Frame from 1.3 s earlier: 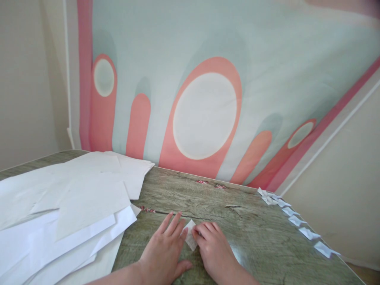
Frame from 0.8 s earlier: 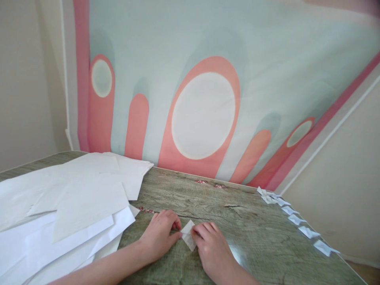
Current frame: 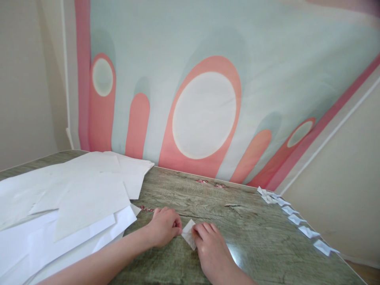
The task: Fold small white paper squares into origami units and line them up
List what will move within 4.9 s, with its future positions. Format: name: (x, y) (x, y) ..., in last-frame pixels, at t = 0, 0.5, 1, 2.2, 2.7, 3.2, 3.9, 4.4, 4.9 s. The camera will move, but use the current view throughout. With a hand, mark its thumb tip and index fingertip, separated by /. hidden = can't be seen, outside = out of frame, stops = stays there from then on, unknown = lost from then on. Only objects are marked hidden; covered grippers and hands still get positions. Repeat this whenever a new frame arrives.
small folded white paper: (190, 234) (190, 235) (191, 235) (193, 235) (194, 233) (193, 235) (190, 242) (189, 241) (189, 248)
left hand: (178, 230)/(179, 235) (172, 231)/(189, 232) (175, 241)/(186, 232) (193, 259)/(199, 235) (188, 257)/(197, 232) (189, 242)/(196, 239) (188, 232)/(194, 230) (190, 233)/(193, 230) (190, 242)/(188, 234)
right hand: (194, 238)/(191, 239) (195, 238)/(191, 238) (196, 239)/(192, 238) (206, 240)/(197, 233) (214, 233)/(199, 223) (204, 229)/(202, 233) (201, 235)/(199, 236) stops

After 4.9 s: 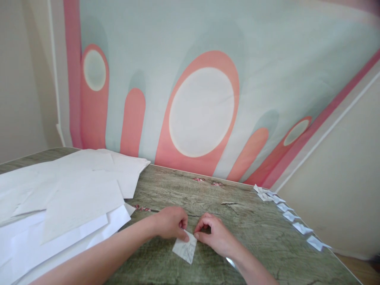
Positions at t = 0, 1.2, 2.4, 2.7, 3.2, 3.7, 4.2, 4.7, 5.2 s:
small folded white paper: (185, 247) (184, 244) (183, 243) (185, 236) (188, 231) stops
left hand: (186, 241)/(184, 233) (183, 231)/(184, 232) (185, 234)/(183, 225) (187, 227)/(185, 221) (193, 220)/(190, 221) stops
right hand: (197, 237)/(196, 235) (197, 238)/(195, 236) (190, 236)/(195, 235) (192, 235)/(196, 229) (195, 226)/(192, 221) stops

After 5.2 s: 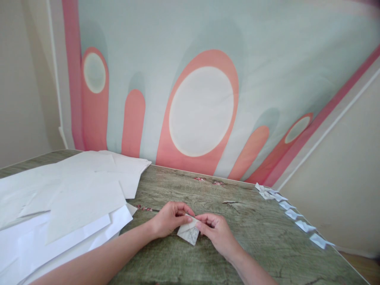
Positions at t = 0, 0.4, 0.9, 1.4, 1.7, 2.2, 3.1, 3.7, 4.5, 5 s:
small folded white paper: (189, 231) (189, 231) (189, 230) (190, 232) (190, 233) (191, 228) (192, 227) (197, 219) stops
left hand: (195, 220)/(194, 219) (195, 221)/(194, 219) (195, 220)/(194, 218) (197, 230)/(196, 219) (196, 230)/(197, 219) (196, 224)/(193, 224) (195, 226)/(193, 214) (196, 217)/(191, 204) (198, 221)/(193, 225) (199, 221)/(191, 227)
right hand: (196, 225)/(193, 221) (197, 225)/(194, 223) (196, 225)/(195, 231) (196, 224)/(197, 233) (195, 225)/(198, 235) (198, 221)/(198, 229) (195, 223)/(197, 231) (201, 218)/(200, 226) stops

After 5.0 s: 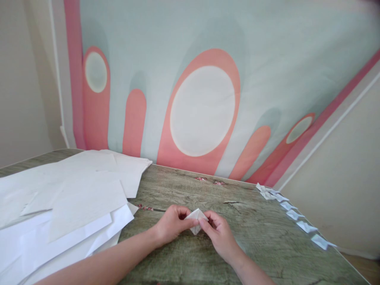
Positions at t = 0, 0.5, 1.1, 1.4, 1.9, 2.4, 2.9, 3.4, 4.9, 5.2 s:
small folded white paper: (196, 220) (197, 222) (197, 221) (200, 218) (198, 215) (200, 211) (201, 217) (201, 218) (194, 221) (194, 221)
left hand: (200, 221)/(192, 227) (199, 218)/(193, 228) (199, 221)/(193, 226) (199, 216)/(190, 223) (197, 211)/(190, 218) (195, 208)/(194, 216) (193, 220)/(200, 211) (194, 217)/(196, 220) (188, 222)/(186, 227) (188, 220)/(184, 225)
right hand: (200, 220)/(199, 226) (199, 221)/(200, 227) (199, 220)/(198, 226) (202, 216)/(199, 221) (206, 212)/(199, 218) (208, 210)/(203, 213) (207, 223)/(202, 223) (204, 223)/(201, 217) (200, 222)/(200, 230) (201, 221)/(200, 226)

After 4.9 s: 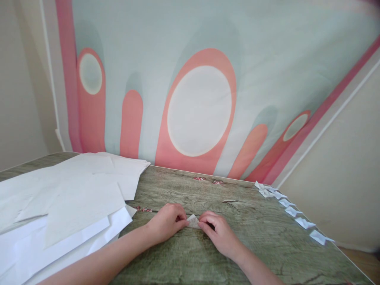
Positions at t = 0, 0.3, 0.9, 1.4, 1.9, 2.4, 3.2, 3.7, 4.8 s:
small folded white paper: (193, 222) (193, 221) (193, 221) (194, 221) (194, 221) (194, 220) (190, 238) (190, 242) (189, 242)
left hand: (188, 222)/(185, 228) (187, 221)/(184, 226) (187, 219)/(186, 219) (192, 226)/(192, 227) (188, 228)/(191, 227) (190, 230)/(192, 223) (179, 247)/(191, 237) (180, 255)/(191, 241) (185, 277)/(190, 250)
right hand: (200, 222)/(199, 230) (200, 221)/(199, 226) (200, 222)/(197, 223) (200, 222)/(196, 224) (199, 222)/(196, 225) (198, 222)/(195, 223) (199, 241)/(192, 244) (200, 259)/(188, 245) (198, 268)/(188, 251)

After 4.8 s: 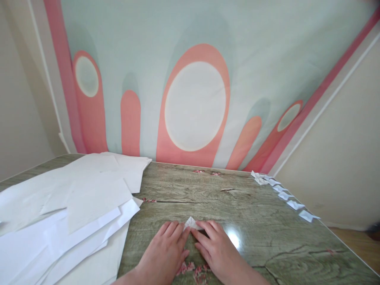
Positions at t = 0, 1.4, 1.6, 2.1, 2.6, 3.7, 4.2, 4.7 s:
small folded white paper: (191, 224) (190, 223) (189, 222) (188, 224) (192, 221) (197, 223) (191, 214) (193, 213)
left hand: (188, 251)/(192, 231) (186, 242)/(190, 229) (183, 240)/(188, 231) (179, 234)/(183, 232) (187, 243)/(196, 224) (191, 228)/(194, 227) (190, 218)/(190, 227) (189, 223)/(198, 210)
right hand: (198, 244)/(190, 231) (195, 239)/(188, 230) (195, 239)/(188, 230) (196, 240)/(189, 230) (195, 240)/(189, 229) (202, 229)/(193, 222) (196, 217)/(198, 217) (196, 222)/(196, 218)

